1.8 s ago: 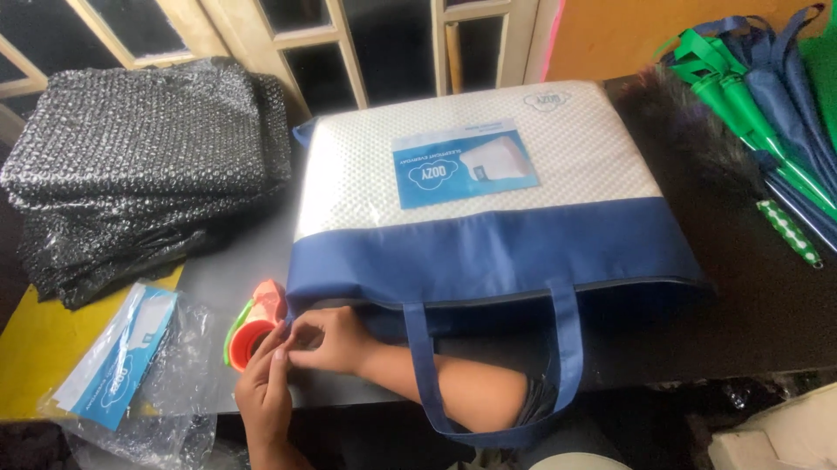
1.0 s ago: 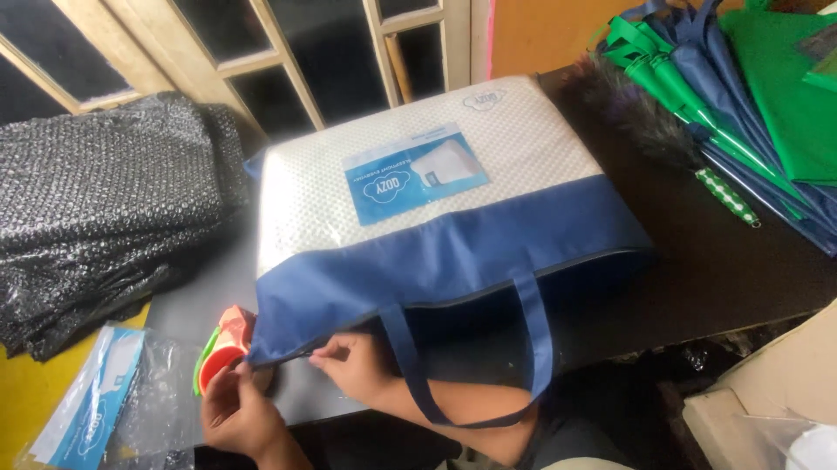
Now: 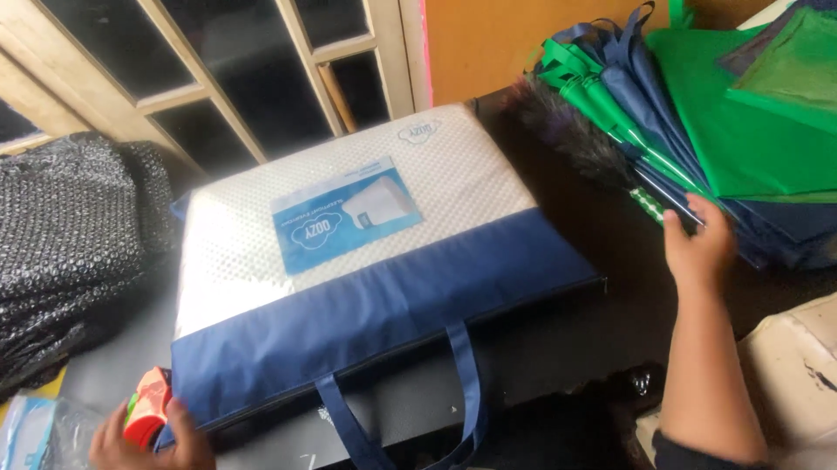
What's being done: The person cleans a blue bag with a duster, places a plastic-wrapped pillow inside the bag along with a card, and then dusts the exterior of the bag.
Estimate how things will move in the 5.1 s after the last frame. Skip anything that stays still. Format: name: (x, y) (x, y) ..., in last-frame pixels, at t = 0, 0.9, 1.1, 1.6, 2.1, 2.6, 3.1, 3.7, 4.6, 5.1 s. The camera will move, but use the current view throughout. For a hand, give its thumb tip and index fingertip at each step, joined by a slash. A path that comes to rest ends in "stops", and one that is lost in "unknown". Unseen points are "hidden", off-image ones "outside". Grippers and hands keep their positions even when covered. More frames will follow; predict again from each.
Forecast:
feather duster with green handle: (595, 157) (285, 281) (281, 179) (291, 156) (281, 167) (308, 156) (413, 124) (353, 158) (415, 120) (483, 110)
left hand: (173, 406)/(129, 401) (345, 332)/(348, 334) (382, 328)/(376, 332) (405, 297)/(402, 249) (406, 298)/(400, 250) (403, 296)/(398, 248) (401, 297)/(398, 247) (310, 246)/(322, 278) (307, 247)/(314, 280) (303, 248)/(326, 273)
right hand: (672, 216)/(688, 195) (404, 223)/(402, 203) (379, 177)/(375, 168) (385, 186)/(374, 171) (382, 191)/(370, 176) (395, 195)/(390, 172) (490, 171)/(480, 156) (482, 183)/(470, 174) (527, 171)/(517, 157) (566, 165)/(560, 157)

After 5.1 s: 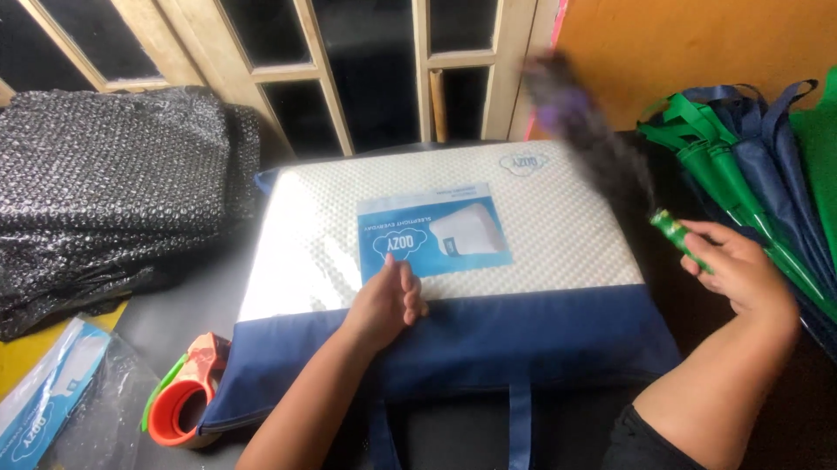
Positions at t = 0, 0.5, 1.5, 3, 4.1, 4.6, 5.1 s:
blue carry bag with white pillow inside: (438, 274) (438, 274) (450, 282) (478, 257) (457, 295) stops
feather duster with green handle: (604, 157) (612, 154) (682, 226) (682, 226) (411, 271) (419, 260) (422, 250)
left hand: (390, 258)/(408, 291) (414, 269)/(433, 280) (327, 419)/(275, 312) (319, 309)/(289, 297) (337, 304)/(318, 335) (356, 316)/(363, 297) (358, 321)/(363, 295)
right hand: (687, 238)/(678, 227) (697, 239)/(693, 223) (645, 381)/(652, 369) (635, 319)/(665, 260) (556, 261)/(535, 252) (555, 263)/(547, 248) (559, 259)/(551, 244)

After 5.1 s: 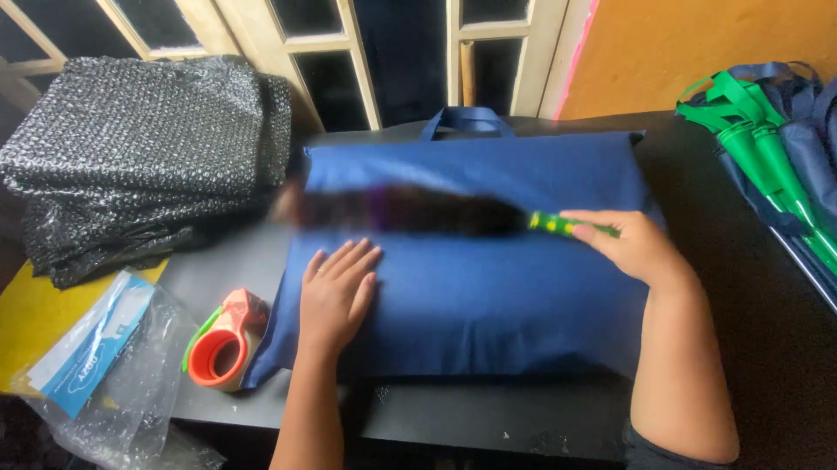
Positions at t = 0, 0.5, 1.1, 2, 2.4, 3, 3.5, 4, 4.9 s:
blue carry bag with white pillow inside: (468, 255) (468, 255) (468, 255) (468, 255) (468, 255) (468, 255) (468, 255) (461, 249) outside
feather duster with green handle: (438, 213) (541, 239) (560, 156) (558, 275) (649, 160) (601, 161) (800, 121) outside hidden
left hand: (373, 275)/(379, 251) (359, 278)/(368, 266) (351, 279)/(367, 266) (354, 279)/(365, 267) (351, 279)/(363, 267) (349, 278)/(361, 268) (341, 272)/(345, 264) (293, 306)/(256, 281) (657, 285)/(608, 229)
right hand: (574, 226)/(567, 211) (720, 261)/(691, 252) (689, 209)/(673, 199) (759, 288)/(721, 278) (790, 252)/(769, 232) (773, 257)/(750, 238) outside (742, 299)/(778, 224) outside

